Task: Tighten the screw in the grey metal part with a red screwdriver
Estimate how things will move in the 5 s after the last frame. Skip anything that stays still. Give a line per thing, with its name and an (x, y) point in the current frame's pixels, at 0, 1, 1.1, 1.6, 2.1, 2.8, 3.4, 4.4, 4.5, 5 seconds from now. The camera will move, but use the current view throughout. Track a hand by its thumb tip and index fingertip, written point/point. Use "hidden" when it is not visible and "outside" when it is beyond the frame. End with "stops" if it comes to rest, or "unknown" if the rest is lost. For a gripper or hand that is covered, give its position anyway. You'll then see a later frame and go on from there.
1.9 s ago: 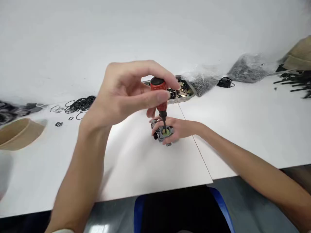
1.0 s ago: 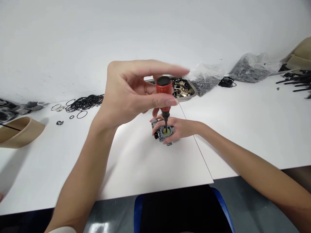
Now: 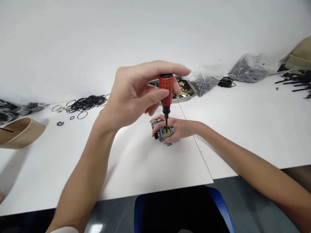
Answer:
red screwdriver: (166, 95) (168, 92) (170, 93) (163, 94) (170, 96) (166, 94) (166, 91) (168, 92) (167, 91) (158, 82)
left hand: (175, 95)/(193, 69) (180, 87)/(186, 73) (181, 93)/(197, 74) (170, 90)/(183, 76) (178, 96)/(190, 73) (177, 93)/(181, 78) (177, 88)/(180, 76) (180, 92)/(184, 78) (179, 91)/(183, 77) (172, 79)/(174, 64)
right hand: (165, 144)/(154, 136) (165, 143)/(155, 137) (165, 143)/(155, 137) (165, 143)/(155, 136) (166, 143)/(155, 137) (166, 143)/(155, 137) (165, 143)/(155, 137) (165, 143)/(155, 137) (166, 143)/(155, 137) (167, 145)/(151, 125)

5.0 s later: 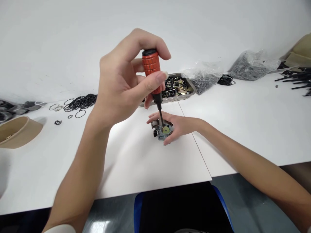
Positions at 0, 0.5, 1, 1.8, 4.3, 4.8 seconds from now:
red screwdriver: (154, 78) (143, 68) (135, 61) (138, 62) hidden hidden
grey metal carburetor with brass disc: (163, 131) (163, 131) (163, 131) (163, 131) (161, 143) (161, 143)
left hand: (168, 75)/(170, 59) (160, 64)/(160, 44) (147, 51)/(152, 35) (154, 64)/(154, 38) unknown
right hand: (165, 144)/(149, 124) (161, 129)/(162, 127) (163, 124)/(164, 121) (163, 118)/(162, 117) (161, 154)/(151, 147) (161, 153)/(151, 147)

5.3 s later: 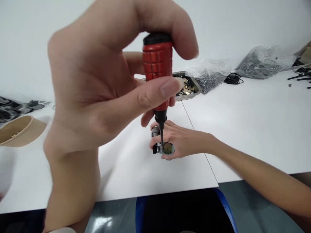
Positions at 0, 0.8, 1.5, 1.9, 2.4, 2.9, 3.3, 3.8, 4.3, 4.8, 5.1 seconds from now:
red screwdriver: hidden (177, 99) (177, 101) (168, 106) (167, 107) (162, 104) (166, 103) (169, 102) (176, 112) (174, 109) (176, 115)

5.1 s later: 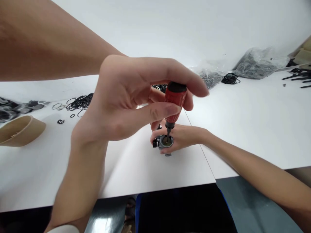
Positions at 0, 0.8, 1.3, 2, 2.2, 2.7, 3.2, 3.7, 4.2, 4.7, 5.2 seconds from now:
red screwdriver: (174, 106) (174, 103) (173, 108) (175, 102) (184, 108) (163, 106) (166, 104) (161, 102) (158, 106) (161, 107) (160, 103)

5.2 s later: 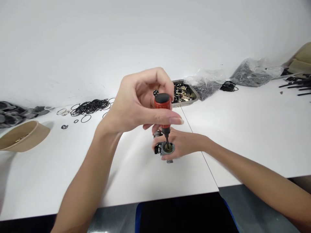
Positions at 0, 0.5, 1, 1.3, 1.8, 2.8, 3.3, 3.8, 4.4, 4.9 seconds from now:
red screwdriver: (164, 114) (166, 112) (165, 110) (168, 107) (168, 113) (165, 112) (176, 121) (169, 112) (174, 115) (169, 115)
left hand: (178, 123)/(175, 103) (174, 117)/(177, 106) (186, 114)/(181, 107) (185, 105)/(175, 88) (179, 119)/(176, 105) (182, 120)/(166, 105) (178, 129)/(196, 115) (184, 114)/(184, 101) (190, 125)/(174, 107) (180, 124)/(183, 106)

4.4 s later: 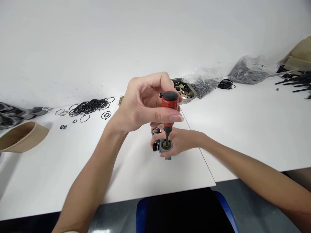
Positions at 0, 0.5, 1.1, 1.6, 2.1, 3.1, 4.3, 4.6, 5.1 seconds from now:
red screwdriver: (169, 111) (165, 112) (164, 111) (153, 115) (153, 114) (162, 108) (160, 110) (164, 113) (163, 105)
left hand: (185, 121)/(170, 104) (175, 120)/(178, 103) (173, 109)/(187, 100) (187, 86)/(158, 118) (192, 85)/(153, 116) (193, 70)/(172, 100) (199, 71)/(186, 70) (202, 93)/(199, 89) (210, 74)/(194, 88)

